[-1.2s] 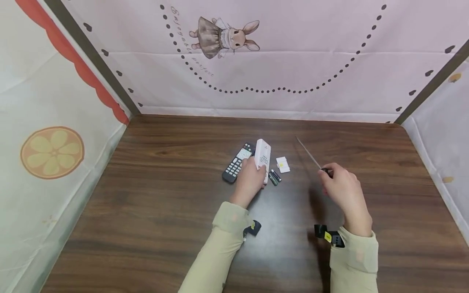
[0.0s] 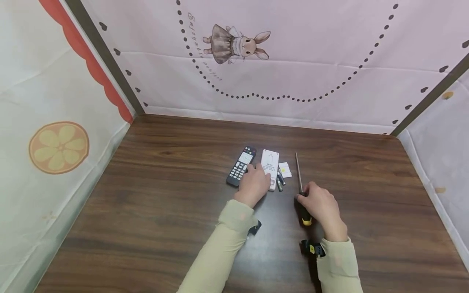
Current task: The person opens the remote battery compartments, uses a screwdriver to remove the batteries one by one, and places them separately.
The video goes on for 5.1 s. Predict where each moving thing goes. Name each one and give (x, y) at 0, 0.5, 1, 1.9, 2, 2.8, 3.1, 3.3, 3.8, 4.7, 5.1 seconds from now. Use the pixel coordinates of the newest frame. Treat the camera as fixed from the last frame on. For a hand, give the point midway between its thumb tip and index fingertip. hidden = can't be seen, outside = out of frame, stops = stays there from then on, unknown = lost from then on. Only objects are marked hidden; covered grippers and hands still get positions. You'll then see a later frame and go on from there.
black remote control: (241, 167) (241, 167) (244, 163) (239, 167) (238, 166) (247, 166) (250, 165) (250, 164) (252, 165) stops
left hand: (252, 168) (253, 168) (245, 161) (231, 165) (229, 163) (238, 157) (242, 155) (242, 155) (247, 161) (250, 170) (248, 165)
right hand: (291, 195) (288, 196) (294, 183) (256, 165) (255, 165) (244, 168) (243, 171) (242, 172) (245, 172) (247, 175) (245, 176)

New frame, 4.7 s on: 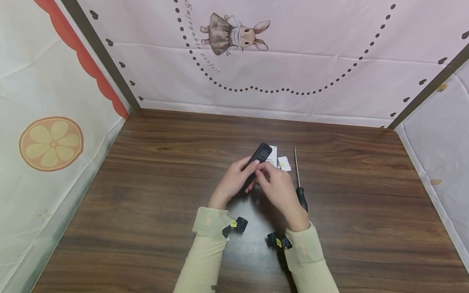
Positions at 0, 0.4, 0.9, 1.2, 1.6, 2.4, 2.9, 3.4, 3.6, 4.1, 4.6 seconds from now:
black remote control: (254, 164) (252, 163) (249, 163) (250, 163) (238, 160) (229, 157) stops
left hand: (250, 165) (248, 160) (244, 158) (244, 158) (234, 155) (224, 152) stops
right hand: (247, 170) (245, 171) (243, 173) (239, 172) (242, 174) (237, 177) (237, 181) (236, 182) (237, 181) (237, 182) (249, 170)

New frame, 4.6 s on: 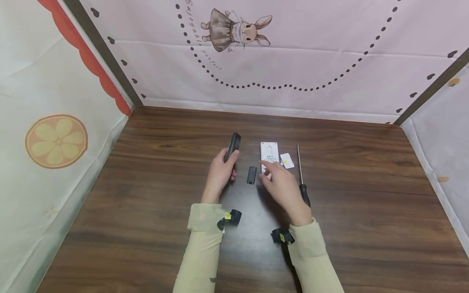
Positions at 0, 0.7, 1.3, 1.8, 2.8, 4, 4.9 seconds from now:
black remote control: (232, 154) (229, 152) (227, 153) (232, 157) (232, 151) (231, 148) (205, 150)
screwdriver with black and yellow handle: (302, 182) (307, 182) (305, 182) (310, 171) (281, 184) (275, 187) (262, 191)
blue battery: hidden hidden hidden (230, 166) (229, 164) (228, 163) (209, 158)
blue battery: hidden hidden hidden (232, 167) (232, 165) (230, 164) (211, 157)
left hand: (228, 151) (223, 147) (221, 150) (221, 146) (219, 142) (219, 142) (201, 147)
right hand: (251, 168) (294, 173) (296, 180) (300, 174) (275, 187) (268, 190) (249, 191)

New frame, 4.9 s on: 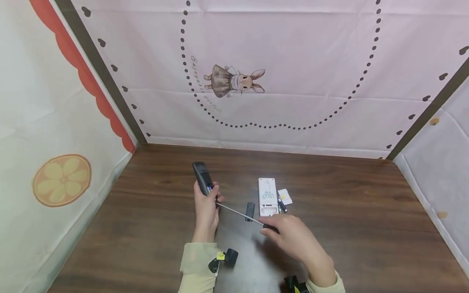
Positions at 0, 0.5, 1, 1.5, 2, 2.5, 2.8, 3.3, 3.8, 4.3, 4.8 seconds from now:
black remote control: (205, 182) (194, 187) (207, 186) (210, 185) (221, 186) (218, 186) (221, 187) (223, 188) (223, 189) (229, 190) (229, 191)
screwdriver with black and yellow handle: (260, 223) (249, 221) (246, 212) (257, 207) (264, 207) (268, 207) (267, 206) (264, 202) (262, 192) (272, 186) (276, 191)
blue battery: (209, 190) (211, 193) (213, 196) (212, 194) (219, 196) (215, 197) (217, 198) (219, 202) stops
blue battery: (211, 189) (214, 192) (216, 195) (215, 192) (223, 196) (218, 198) (220, 199) (222, 202) stops
left hand: (202, 179) (190, 180) (202, 180) (202, 179) (212, 179) (211, 179) (215, 181) (218, 183) (218, 184) stops
right hand: (248, 224) (238, 220) (238, 216) (249, 209) (257, 211) (265, 211) (263, 211) (266, 205) (264, 196) (267, 189) (271, 194)

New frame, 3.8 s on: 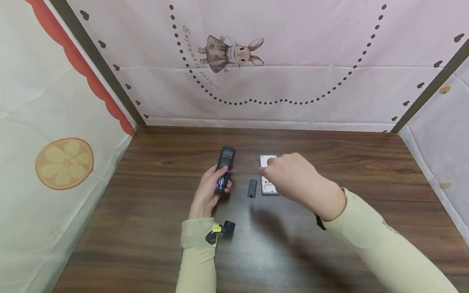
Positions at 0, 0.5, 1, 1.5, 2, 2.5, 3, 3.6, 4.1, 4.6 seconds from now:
black remote control: (224, 170) (229, 171) (229, 172) (227, 171) (223, 168) (221, 167) (222, 167) (226, 165) (234, 160) (241, 159)
screwdriver with black and yellow handle: (262, 172) (272, 165) (276, 170) (274, 175) (269, 182) (268, 181) (272, 181) (277, 184) (286, 182) (288, 183)
blue battery: (219, 182) (222, 183) (222, 184) (220, 182) (217, 178) (216, 175) (221, 177) (230, 175) hidden hidden
blue battery: (222, 183) (225, 184) (224, 185) (223, 183) (221, 180) (220, 177) (224, 177) (233, 179) hidden hidden
left hand: (218, 165) (222, 166) (221, 166) (220, 165) (214, 159) (212, 160) (216, 162) (216, 160) (225, 156) (235, 158)
right hand: (264, 175) (267, 169) (272, 174) (272, 179) (265, 185) (262, 186) (266, 188) (270, 191) (276, 189) (279, 190)

